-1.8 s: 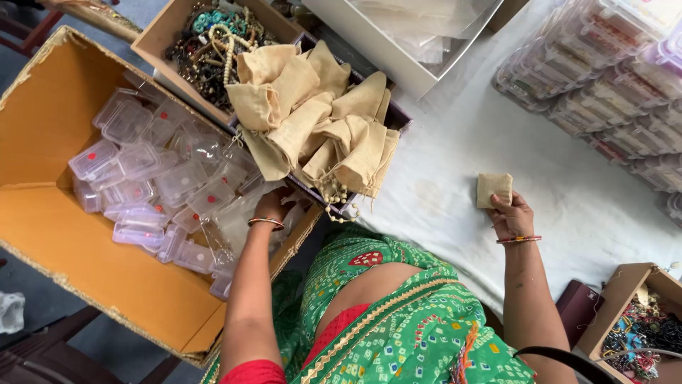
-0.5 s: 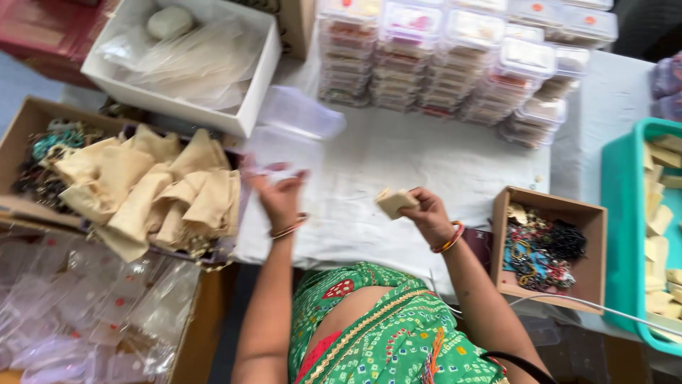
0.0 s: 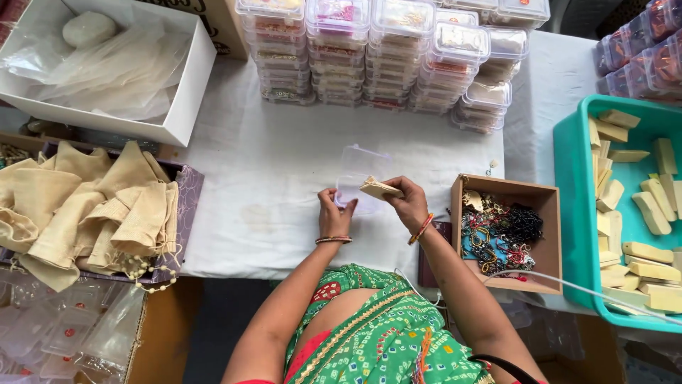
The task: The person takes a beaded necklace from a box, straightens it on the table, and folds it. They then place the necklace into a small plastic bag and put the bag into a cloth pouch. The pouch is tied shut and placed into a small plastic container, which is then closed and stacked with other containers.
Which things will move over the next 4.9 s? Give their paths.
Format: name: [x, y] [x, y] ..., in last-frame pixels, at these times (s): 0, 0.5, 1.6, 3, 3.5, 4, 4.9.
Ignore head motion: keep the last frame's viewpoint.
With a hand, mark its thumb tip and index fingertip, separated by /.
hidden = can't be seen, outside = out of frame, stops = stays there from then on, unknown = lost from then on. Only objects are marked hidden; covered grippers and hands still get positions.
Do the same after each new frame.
small beige cloth pouch: [378, 189] [365, 199] [370, 200] [382, 214] [402, 199] [398, 205] hidden
small clear plastic container with lid: [360, 192] [369, 191] [371, 197] [386, 209] [407, 193] [402, 199] [496, 78]
left hand: [355, 200]/[333, 190] [362, 211]/[355, 188] [363, 211]/[355, 188] [373, 207]/[373, 191] [388, 194]/[391, 172] [386, 197]/[388, 178] [328, 216]/[339, 177]
right hand: [384, 195]/[384, 186] [374, 197]/[374, 182] [385, 206]/[384, 183] [395, 218]/[399, 180] [421, 199]/[428, 156] [417, 198]/[411, 180] [513, 99]/[510, 83]

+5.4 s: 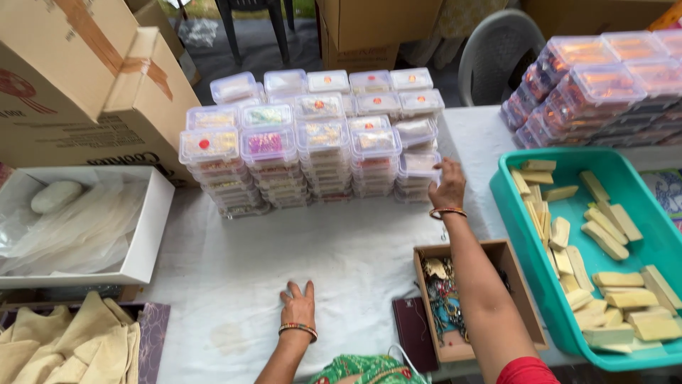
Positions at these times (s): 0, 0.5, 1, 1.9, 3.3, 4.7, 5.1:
dark beaded necklace: hidden hidden hidden [400, 273] [319, 274] [323, 279] [324, 281]
left hand: [303, 322]/[307, 281] [305, 326]/[307, 280] [308, 334]/[307, 282] [311, 334]/[305, 293] [318, 279]/[316, 264] [322, 263]/[322, 279] [321, 262]/[324, 280]
right hand: [434, 182]/[435, 169] [458, 263]/[460, 251] [457, 321]/[464, 304] [419, 269]/[423, 260] [328, 269]/[328, 264] [326, 272]/[326, 271] [325, 272]/[328, 265]

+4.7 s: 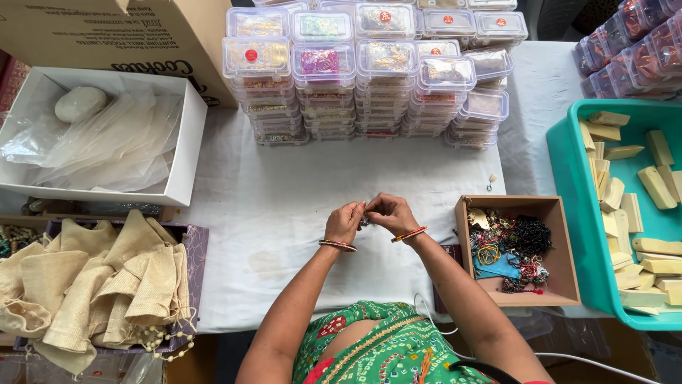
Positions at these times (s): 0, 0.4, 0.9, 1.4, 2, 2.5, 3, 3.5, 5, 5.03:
dark beaded necklace: [363, 219] [365, 221] [366, 219] [353, 180] [351, 193] [354, 196] [351, 191] [346, 191] [359, 195] [357, 195]
left hand: [364, 203]/[360, 218] [363, 202]/[363, 219] [358, 195]/[355, 214] [263, 184]/[269, 192] [324, 205]/[305, 175] [309, 215]/[284, 186] stops
right hand: [368, 212]/[367, 211] [368, 213]/[371, 205] [376, 206]/[380, 203] [440, 173]/[444, 168] [370, 203]/[378, 177] [409, 198]/[422, 177] [427, 190]/[422, 177] [346, 221]/[353, 182] [445, 177]/[447, 174] [440, 180]/[444, 173]

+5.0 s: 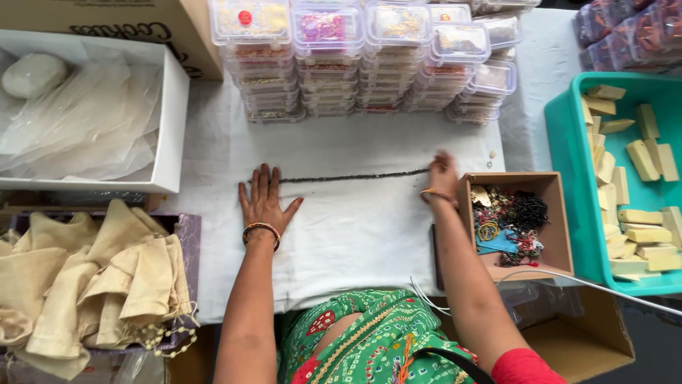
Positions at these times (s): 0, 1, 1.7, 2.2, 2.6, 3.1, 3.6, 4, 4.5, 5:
dark beaded necklace: [354, 177] [348, 173] [353, 172] [348, 172] [344, 172] [346, 165] [350, 168] [351, 166] [353, 167] [358, 174]
left hand: [302, 199]/[275, 168] [302, 197]/[274, 167] [303, 197]/[272, 167] [302, 197]/[272, 167] [301, 198]/[272, 166] [300, 191]/[268, 162] [299, 193]/[271, 165] [298, 192]/[273, 164] [298, 193]/[273, 166] [284, 191]/[271, 177]
right hand: [436, 160]/[439, 153] [386, 177]/[401, 156] [433, 165]/[428, 161] [407, 159]/[424, 145] [396, 170]/[406, 154] [402, 166]/[421, 144] [301, 195]/[307, 160] [389, 171]/[404, 146] [333, 288]/[317, 255] [322, 202]/[320, 179]

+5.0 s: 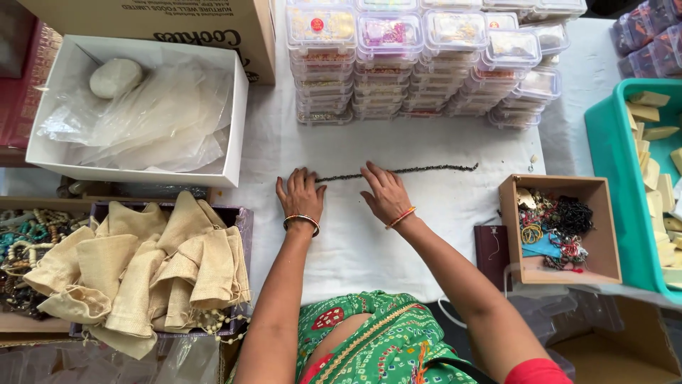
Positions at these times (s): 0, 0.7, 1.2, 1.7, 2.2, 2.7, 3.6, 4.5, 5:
dark beaded necklace: [396, 171] [404, 180] [404, 193] [398, 205] [400, 203] [370, 205] [365, 209] [360, 204] [372, 199]
left hand: [323, 186]/[311, 172] [341, 208]/[349, 206] [346, 191]/[353, 190] [351, 199]/[351, 200] [358, 202]/[360, 198] [363, 198]/[372, 207] [361, 197]/[367, 206] [362, 217]/[355, 199] [368, 203]/[371, 201]
right hand: [361, 197]/[360, 175] [365, 192]/[366, 188] [370, 212]/[367, 200] [363, 226]/[358, 220] [364, 220]/[362, 216] [374, 198]/[366, 198] [373, 199]/[382, 193] [375, 209]/[374, 202] [386, 197]/[384, 201]

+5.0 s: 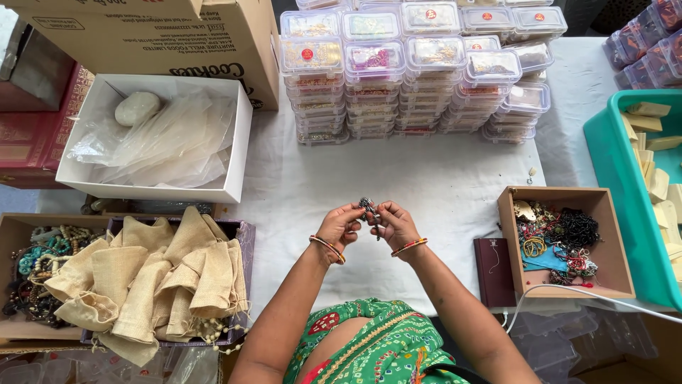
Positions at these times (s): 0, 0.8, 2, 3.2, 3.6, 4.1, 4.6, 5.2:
dark beaded necklace: [368, 208] [361, 204] [360, 197] [370, 214] [378, 210] [373, 217] [374, 214] [387, 211]
left hand: [363, 212]/[367, 210] [366, 211]/[366, 210] [361, 198]/[356, 193] [366, 201]/[375, 208] [374, 204]/[376, 205] [369, 209]/[364, 199] [363, 206]/[357, 200] [209, 95]/[203, 89]
right hand: [381, 206]/[380, 210] [373, 214]/[374, 212] [369, 214]/[366, 211] [375, 212]/[373, 208] [380, 203]/[380, 198] [377, 205]/[361, 199] [384, 198]/[368, 202] [402, 191]/[381, 199]

